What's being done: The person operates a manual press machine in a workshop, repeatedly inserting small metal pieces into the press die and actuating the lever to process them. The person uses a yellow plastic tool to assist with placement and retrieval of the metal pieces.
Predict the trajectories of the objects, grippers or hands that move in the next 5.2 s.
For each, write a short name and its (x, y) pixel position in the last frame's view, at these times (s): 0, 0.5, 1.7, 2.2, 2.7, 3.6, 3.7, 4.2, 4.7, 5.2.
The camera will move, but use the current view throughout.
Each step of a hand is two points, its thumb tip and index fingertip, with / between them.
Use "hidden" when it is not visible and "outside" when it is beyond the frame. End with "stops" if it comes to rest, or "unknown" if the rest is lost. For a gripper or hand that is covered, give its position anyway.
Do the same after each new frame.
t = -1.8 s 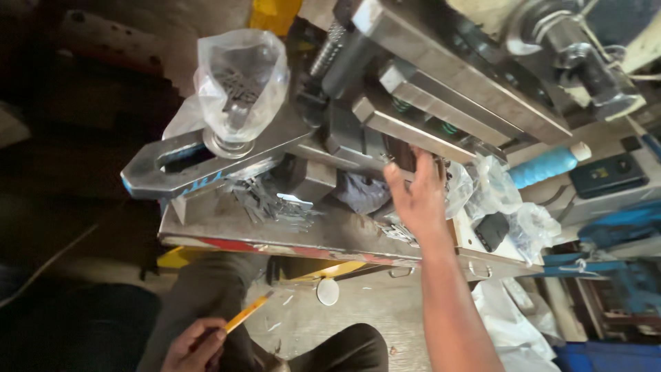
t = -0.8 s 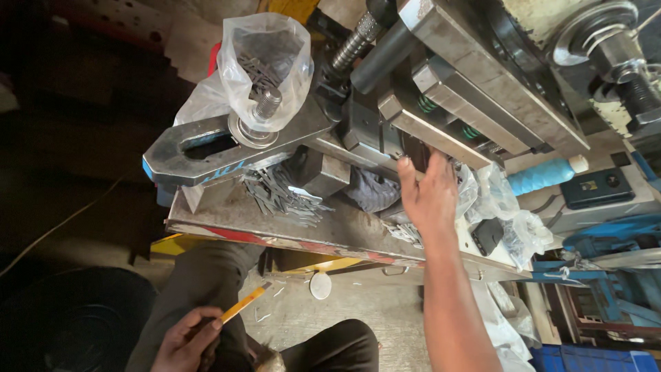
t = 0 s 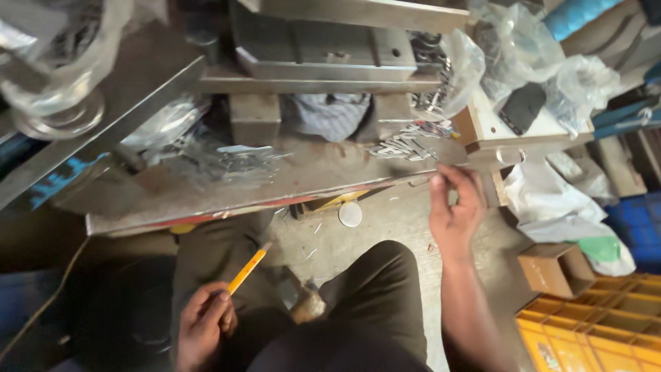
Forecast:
yellow utility knife: (246, 271) (241, 273) (244, 272) (249, 270) (257, 266) stops
small thin metal strip: hidden hidden (354, 157) (379, 137) hidden hidden hidden hidden hidden hidden
left hand: (226, 296)/(230, 287) (221, 297)/(224, 287) (225, 296)/(229, 287) (235, 289)/(238, 278) (245, 279)/(248, 272) (253, 280)/(254, 274) (252, 279)/(254, 275) (253, 279)/(254, 275) (252, 281)/(251, 274) (248, 280)/(248, 272)
right hand: (437, 177)/(441, 166) (352, 200)/(379, 159) (365, 162)/(368, 156) (388, 155)/(388, 144) (362, 76)/(369, 33) (354, 41)/outside (355, 44)/outside (348, 55)/outside (340, 75)/(396, 0) (348, 81)/(393, 12)

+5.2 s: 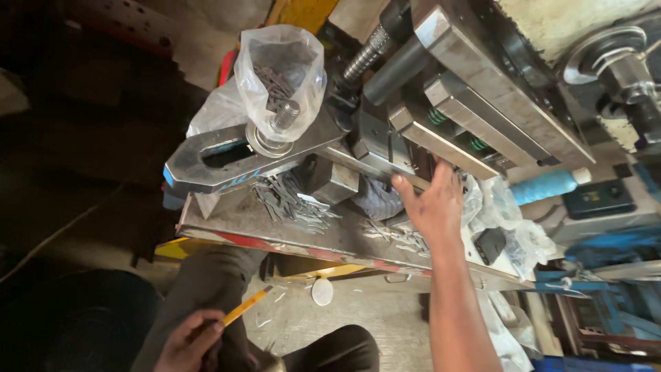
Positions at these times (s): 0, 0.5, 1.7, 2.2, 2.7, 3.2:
yellow utility knife: (243, 308) (317, 198) (354, 150) (343, 143) (343, 151) outside
left hand: (225, 322)/(226, 314) (280, 231)/(285, 225) (331, 159)/(335, 153) (326, 141)/(330, 137) (327, 175)/(328, 168) (130, 84)/(112, 62)
right hand: (394, 181)/(436, 152) (356, 172)/(387, 121) (356, 167)/(385, 119) (355, 165)/(383, 123) (355, 170)/(374, 129) (356, 172)/(361, 133)

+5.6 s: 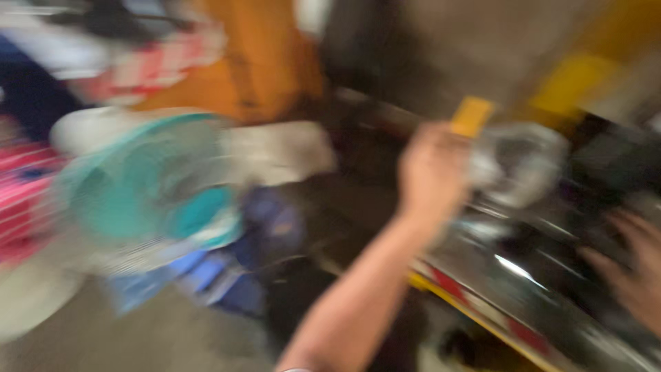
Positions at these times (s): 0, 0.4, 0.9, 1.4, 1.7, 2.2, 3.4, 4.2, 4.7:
small thin metal strip: hidden hidden hidden hidden hidden (608, 343) (546, 332) (532, 341) hidden
left hand: (463, 141)/(459, 130) (447, 136)/(444, 132) (446, 141)/(442, 137) (451, 138)/(446, 138) (443, 138)/(443, 153) (427, 139)/(428, 159) (428, 138)/(427, 161) (442, 139)/(439, 139) (446, 138)/(445, 135)

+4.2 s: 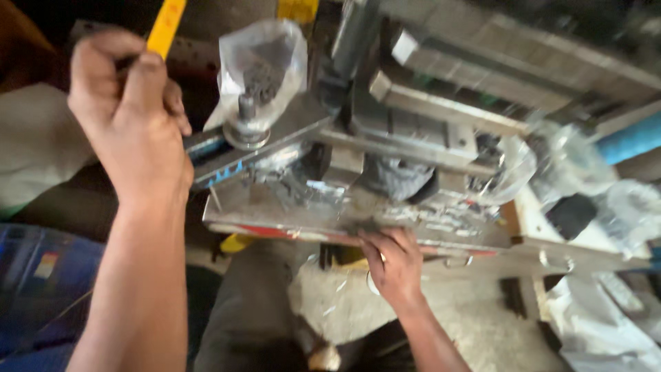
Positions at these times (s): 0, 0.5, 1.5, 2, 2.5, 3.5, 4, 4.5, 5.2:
yellow utility knife: (165, 28) (157, 18) (144, 26) (141, 26) (140, 29) (145, 25) (149, 21) (149, 19) (156, 25)
left hand: (153, 57)/(145, 58) (154, 53)/(144, 50) (149, 47)/(143, 44) (147, 44)/(139, 38) (147, 45)/(141, 41) (149, 47)/(140, 42) (153, 52)/(145, 49) (152, 50)/(142, 45) (159, 58)/(152, 55)
right hand: (364, 239)/(365, 231) (396, 149)/(413, 118) (380, 130)/(404, 85) (390, 129)/(423, 87) (390, 129)/(420, 86) (388, 142)/(415, 90) (393, 145)/(426, 94) (389, 146)/(427, 97) (419, 125)/(429, 102)

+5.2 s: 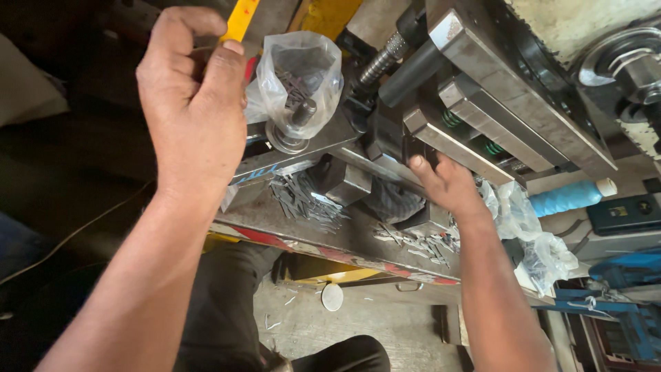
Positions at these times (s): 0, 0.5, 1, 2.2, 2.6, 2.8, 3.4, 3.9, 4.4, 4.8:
yellow utility knife: (240, 21) (357, 196) (386, 144) (396, 137) (400, 142) (393, 149) (311, 145) (263, 30) (271, 29) (275, 27)
small thin metal strip: hidden hidden hidden hidden hidden hidden hidden (391, 232) (434, 189) hidden
left hand: (230, 52)/(227, 48) (319, 215)/(320, 201) (377, 142)/(383, 143) (389, 124)/(392, 129) (386, 128)/(390, 142) (377, 144)/(381, 144) (257, 182)/(261, 175) (241, 48)/(243, 45) (251, 47)/(253, 45) (261, 45)/(263, 46)
right hand: (416, 161)/(424, 143) (383, 174)/(413, 145) (376, 176)/(396, 147) (385, 165)/(426, 131) (388, 165)/(427, 132) (389, 173)/(416, 148) (403, 176)/(413, 175) (397, 233)/(402, 232) (430, 211)/(435, 202) (412, 175)/(424, 153)

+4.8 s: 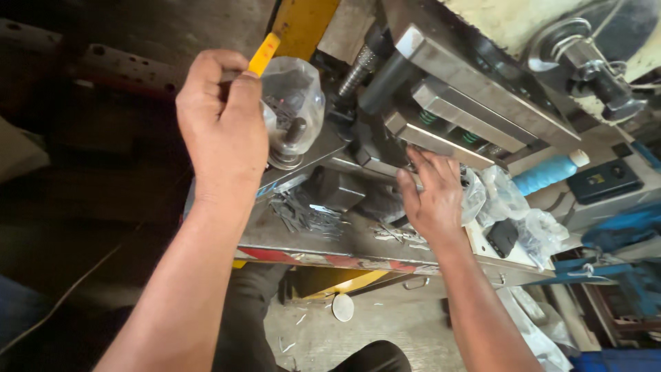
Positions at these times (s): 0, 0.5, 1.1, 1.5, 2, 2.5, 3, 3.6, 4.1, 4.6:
yellow utility knife: (261, 57) (263, 54) (262, 54) (263, 56) (263, 58) (264, 60) (266, 65) (267, 65) (262, 73) (259, 74)
left hand: (250, 75)/(252, 74) (253, 71)/(254, 68) (252, 75)/(253, 73) (252, 76)/(253, 73) (250, 78)/(251, 75) (250, 78)/(252, 74) (252, 81)/(251, 79) (251, 84)/(250, 78) (238, 90)/(241, 82) (232, 91)/(233, 82)
right hand: (403, 172)/(410, 149) (387, 156)/(401, 127) (394, 157)/(399, 130) (391, 164)/(408, 130) (393, 160)/(407, 126) (383, 177)/(408, 135) (400, 149)/(402, 137) (391, 155)/(401, 136) (383, 138)/(389, 128) (372, 172)/(397, 127)

